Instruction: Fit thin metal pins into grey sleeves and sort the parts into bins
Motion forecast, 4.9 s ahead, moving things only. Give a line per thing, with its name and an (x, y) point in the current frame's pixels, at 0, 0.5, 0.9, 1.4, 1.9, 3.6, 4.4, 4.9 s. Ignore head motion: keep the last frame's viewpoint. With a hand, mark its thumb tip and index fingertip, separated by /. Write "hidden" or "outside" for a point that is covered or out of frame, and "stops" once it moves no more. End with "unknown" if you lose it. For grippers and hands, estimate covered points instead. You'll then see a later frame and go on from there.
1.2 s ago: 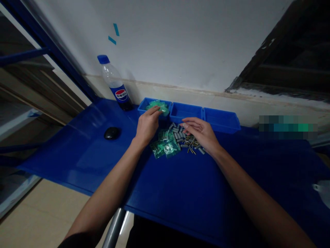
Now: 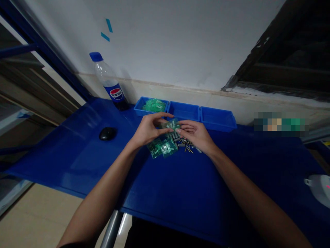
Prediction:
small green plastic bag: (172, 126) (157, 106) (158, 104) (158, 104) (158, 104) hidden hidden hidden
small green plastic bag: (168, 147) (168, 147) (168, 147) (168, 143) (175, 129) (159, 105) hidden hidden
small green plastic bag: (155, 149) (155, 149) (155, 149) (155, 149) (155, 149) (166, 130) (164, 111) (158, 104)
left hand: (173, 130)/(173, 117) (154, 113)/(160, 113) (162, 120)/(164, 116) (167, 146)/(168, 134) (172, 129)/(171, 127) (169, 134)/(166, 127) (165, 114)/(168, 113) (156, 117)/(166, 111)
right hand: (175, 131)/(176, 126) (180, 125)/(180, 123) (181, 123)/(181, 122) (183, 122)/(182, 121) (177, 130)/(177, 125) (179, 127)/(178, 123) (184, 122)/(184, 121) (188, 119)/(187, 118)

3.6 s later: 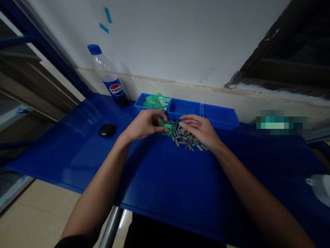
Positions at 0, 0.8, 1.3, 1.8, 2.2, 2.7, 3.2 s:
small green plastic bag: (167, 127) (166, 108) (159, 100) (157, 100) (156, 99) (157, 98) (158, 96)
left hand: (170, 132)/(167, 124) (167, 111)/(169, 109) (157, 114)/(167, 108) (169, 115)/(167, 104) (171, 106)/(166, 107) (168, 105)/(164, 97) (167, 104)/(162, 97)
right hand: (180, 125)/(180, 120) (185, 120)/(185, 118) (189, 116)/(188, 116) (185, 119)/(184, 119) stops

